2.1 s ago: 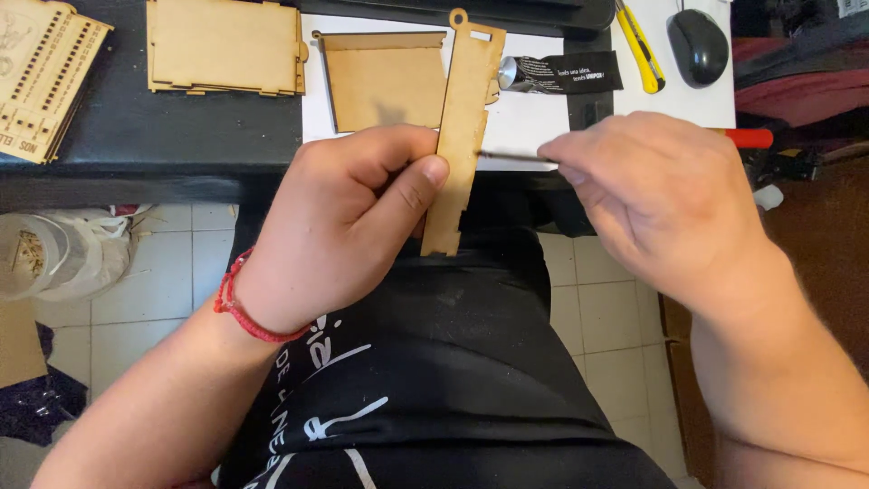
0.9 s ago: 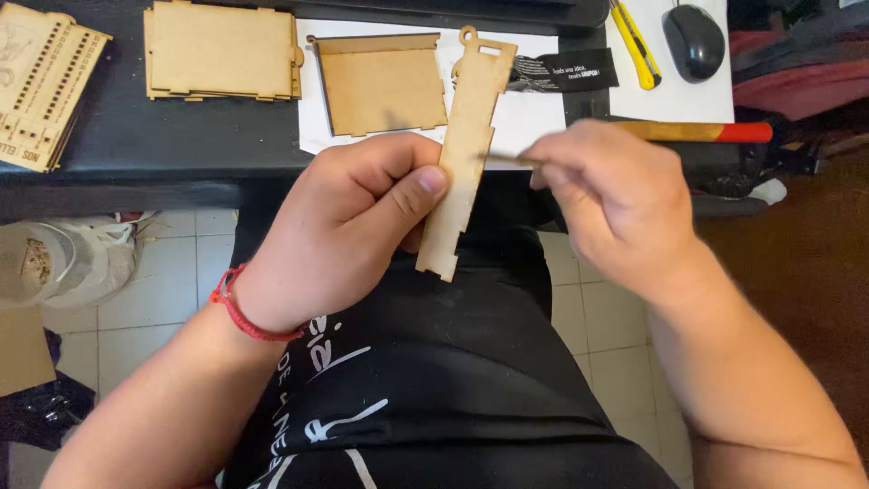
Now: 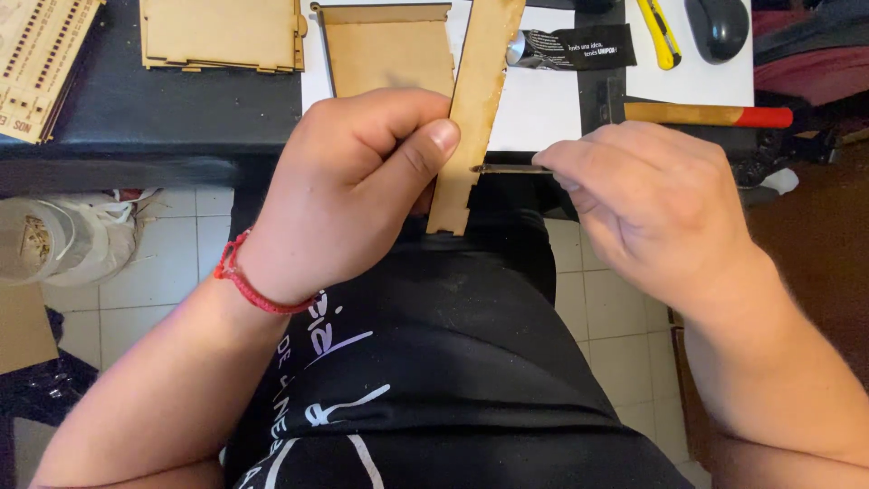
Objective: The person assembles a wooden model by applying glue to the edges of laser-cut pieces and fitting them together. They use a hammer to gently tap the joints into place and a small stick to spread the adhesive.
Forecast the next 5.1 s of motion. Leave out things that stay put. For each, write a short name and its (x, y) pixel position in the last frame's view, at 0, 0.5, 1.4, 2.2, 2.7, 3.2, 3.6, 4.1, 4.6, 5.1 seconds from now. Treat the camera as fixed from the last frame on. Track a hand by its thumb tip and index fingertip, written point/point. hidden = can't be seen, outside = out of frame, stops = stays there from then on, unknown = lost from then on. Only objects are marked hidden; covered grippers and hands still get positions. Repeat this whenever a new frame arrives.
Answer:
narrow wooden side panel with ring tab: (474, 109) (481, 110) (486, 112) (472, 99) (479, 78) (493, 60) (501, 58) (506, 59) (519, 71) (541, 77)
thin wooden glue stick: (532, 170) (559, 140) (551, 156) (534, 202) (534, 199) (550, 193) (556, 194) (574, 165) (564, 187) (558, 190)
left hand: (450, 129)/(405, 180) (456, 132)/(407, 178) (460, 128)/(418, 175) (451, 118)/(424, 170) (464, 87)/(448, 142) (480, 72)/(469, 131) (488, 63)/(457, 132) (491, 67)/(452, 135) (499, 76)/(441, 129) (517, 91)/(519, 132)
right hand: (587, 159)/(551, 159) (606, 143)/(575, 134) (585, 156)/(553, 148) (563, 195)/(536, 188) (568, 188)/(549, 185) (599, 176)/(568, 176) (602, 180)/(567, 177) (601, 167)/(591, 156) (591, 184)/(574, 175) (578, 181)/(572, 174)

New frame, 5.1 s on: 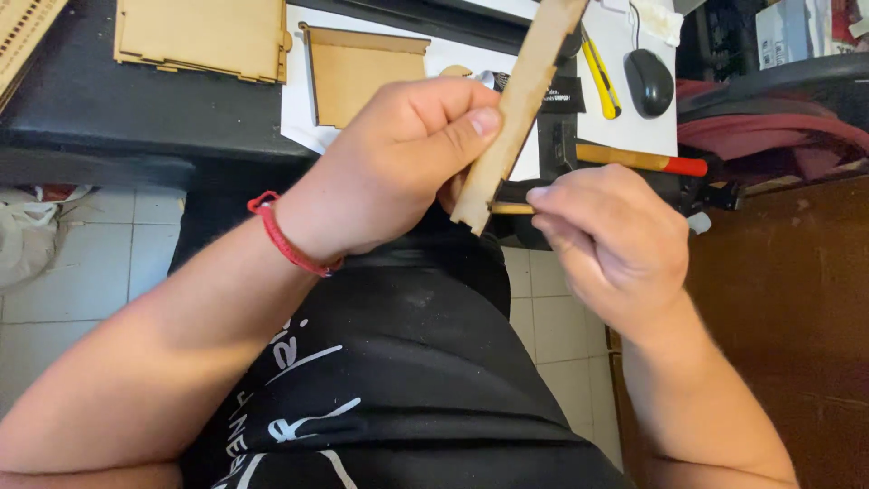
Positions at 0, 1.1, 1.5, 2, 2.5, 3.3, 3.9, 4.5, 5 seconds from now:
narrow wooden side panel with ring tab: (520, 109) (523, 112) (523, 121) (517, 146) (513, 159) (514, 161) (499, 153) (502, 158) (505, 143)
thin wooden glue stick: (527, 209) (552, 195) (546, 198) (610, 117) (604, 129) (600, 136) (584, 134) (625, 126) (555, 215)
left hand: (499, 118)/(498, 154) (502, 122)/(488, 169) (503, 128)/(513, 162) (495, 151)/(463, 199) (492, 158)/(457, 201) (493, 164)/(472, 207) (483, 157)/(465, 195) (481, 167)/(472, 199) (484, 158)/(463, 193)
right hand: (543, 202)/(540, 195) (577, 196)/(558, 183) (564, 202)/(557, 188) (631, 123)/(632, 115) (637, 137)/(624, 119) (621, 142)/(605, 130) (611, 141)/(604, 143) (646, 141)/(645, 129) (585, 213)/(573, 200)

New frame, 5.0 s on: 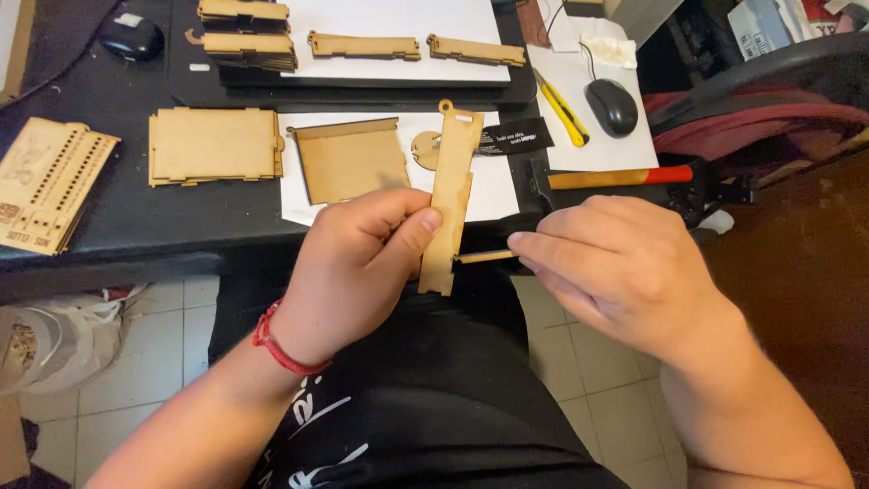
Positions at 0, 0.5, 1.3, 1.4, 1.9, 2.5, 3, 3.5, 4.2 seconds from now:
narrow wooden side panel with ring tab: (449, 201) (450, 199) (461, 219) (464, 225) (456, 236) (456, 239) (451, 237) (339, 180) (356, 172)
thin wooden glue stick: (504, 254) (516, 212) (537, 190) (533, 199) (533, 197) (520, 201) (517, 202) (511, 180) (478, 138)
left hand: (434, 216)/(423, 248) (436, 214)/(412, 251) (440, 228)/(432, 266) (445, 230)/(431, 273) (442, 238)/(451, 274) (441, 242)/(452, 275) (437, 239)/(451, 265) (334, 204)/(342, 226) (350, 189)/(341, 214)
right hand: (531, 248)/(516, 239) (539, 210)/(529, 206) (559, 185)/(551, 178) (552, 186)/(548, 183) (550, 201)/(549, 188) (536, 203)/(524, 194) (531, 209)/(528, 197) (512, 188)/(505, 173) (483, 146)/(477, 135)

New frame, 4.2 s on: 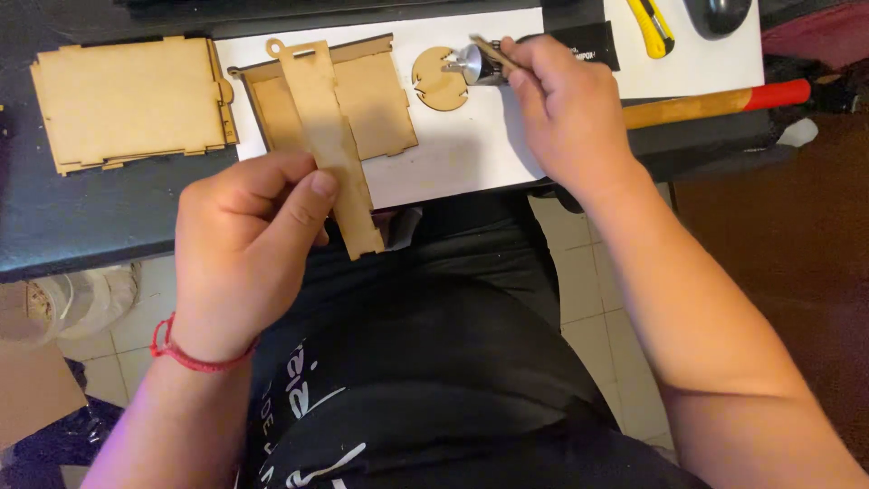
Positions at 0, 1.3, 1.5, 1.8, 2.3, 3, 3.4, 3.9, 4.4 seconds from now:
narrow wooden side panel with ring tab: (333, 149) (323, 158) (324, 159) (320, 162) (318, 169) (319, 166) (353, 179) (375, 199) (388, 219)
thin wooden glue stick: (511, 64) (465, 121) (463, 126) (471, 130) (474, 133) (474, 110) (466, 161) (460, 169) (478, 205)
left hand: (326, 177)/(319, 215) (313, 188)/(296, 234) (316, 189)/(291, 236) (312, 189)/(298, 234) (311, 194)/(292, 242) (311, 194)/(287, 246) (338, 200)/(322, 247) (359, 213)/(328, 262) (372, 228)/(331, 283)
right hand: (518, 77)/(508, 59) (464, 134)/(462, 116) (461, 136)/(454, 129) (477, 129)/(452, 140) (473, 119)/(449, 130) (477, 123)/(468, 89) (469, 171)/(456, 140) (467, 176)/(453, 152) (487, 215)/(475, 188)

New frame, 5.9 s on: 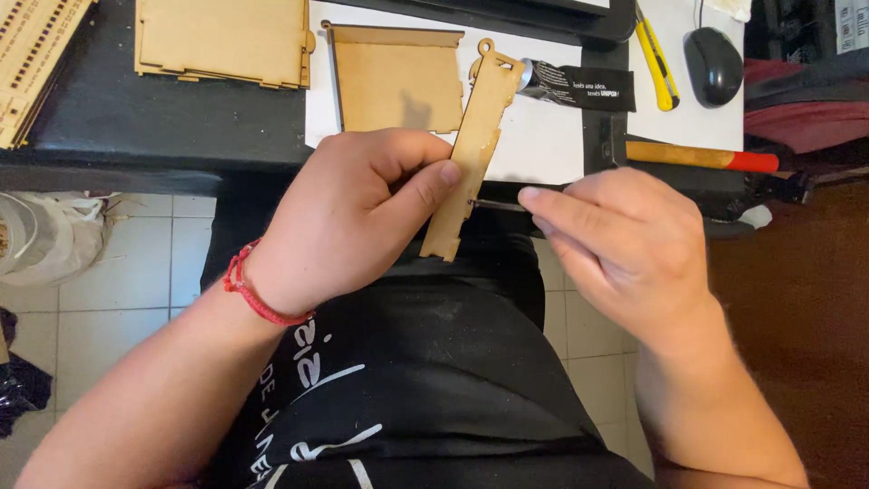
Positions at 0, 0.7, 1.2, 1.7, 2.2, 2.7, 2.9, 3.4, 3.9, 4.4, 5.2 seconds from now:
narrow wooden side panel with ring tab: (471, 156) (474, 161) (467, 153) (467, 147) (467, 151) (409, 104) (345, 91) (393, 175) (409, 169) (412, 153) (411, 149)
thin wooden glue stick: (516, 206) (530, 202) (525, 235) (501, 253) (513, 245) (536, 158) (542, 132) (533, 123) stops
left hand: (453, 164)/(410, 207) (457, 172)/(413, 211) (449, 161)/(421, 209) (447, 160)/(420, 205) (449, 160)/(425, 210) (393, 126)/(396, 163) (334, 116)/(352, 146) (394, 191)/(383, 191) (413, 182)/(411, 194) (427, 198)/(427, 226) (370, 139)/(349, 95)
right hand: (541, 207)/(528, 196) (553, 213)/(544, 194) (549, 232)/(537, 224) (530, 249)/(511, 243) (531, 240)/(521, 238) (567, 192)/(562, 178) (554, 144)/(555, 137) (538, 168)/(529, 157) (466, 186)/(465, 187) (463, 158)/(467, 167) (460, 148)/(464, 152)

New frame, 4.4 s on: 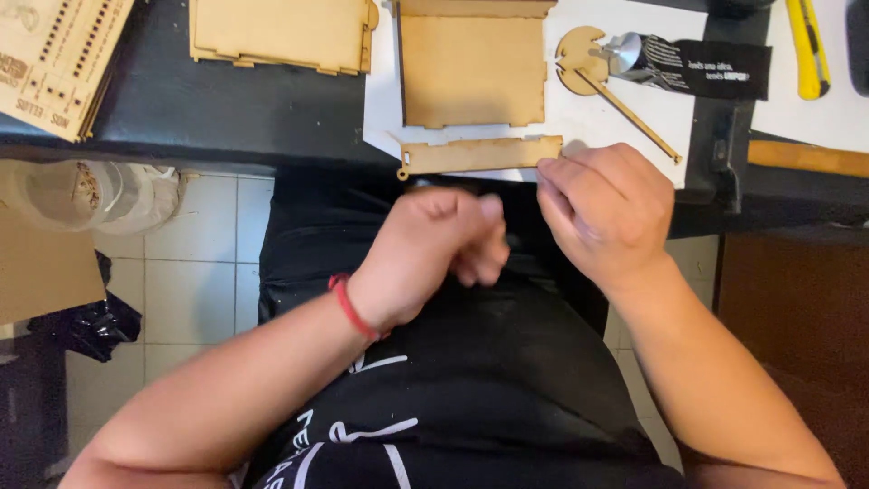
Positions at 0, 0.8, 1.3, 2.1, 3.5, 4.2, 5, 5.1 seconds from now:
narrow wooden side panel with ring tab: (482, 153) (480, 144) (485, 127) (484, 123) (480, 105) (481, 112) (446, 122) (438, 123)
left hand: (495, 208)/(492, 239) (436, 142)/(415, 87) (440, 131)/(420, 90) (446, 128)/(417, 101) (438, 109)/(418, 100) (433, 104)/(418, 97) (405, 119)/(420, 101) (407, 120)/(421, 98)
right hand: (542, 163)/(546, 173) (538, 145)/(543, 151) (551, 141)/(555, 148) (563, 129)/(559, 125) (550, 100)/(551, 96) (549, 101)/(549, 95) (457, 126)/(472, 112) (443, 117)/(462, 121)

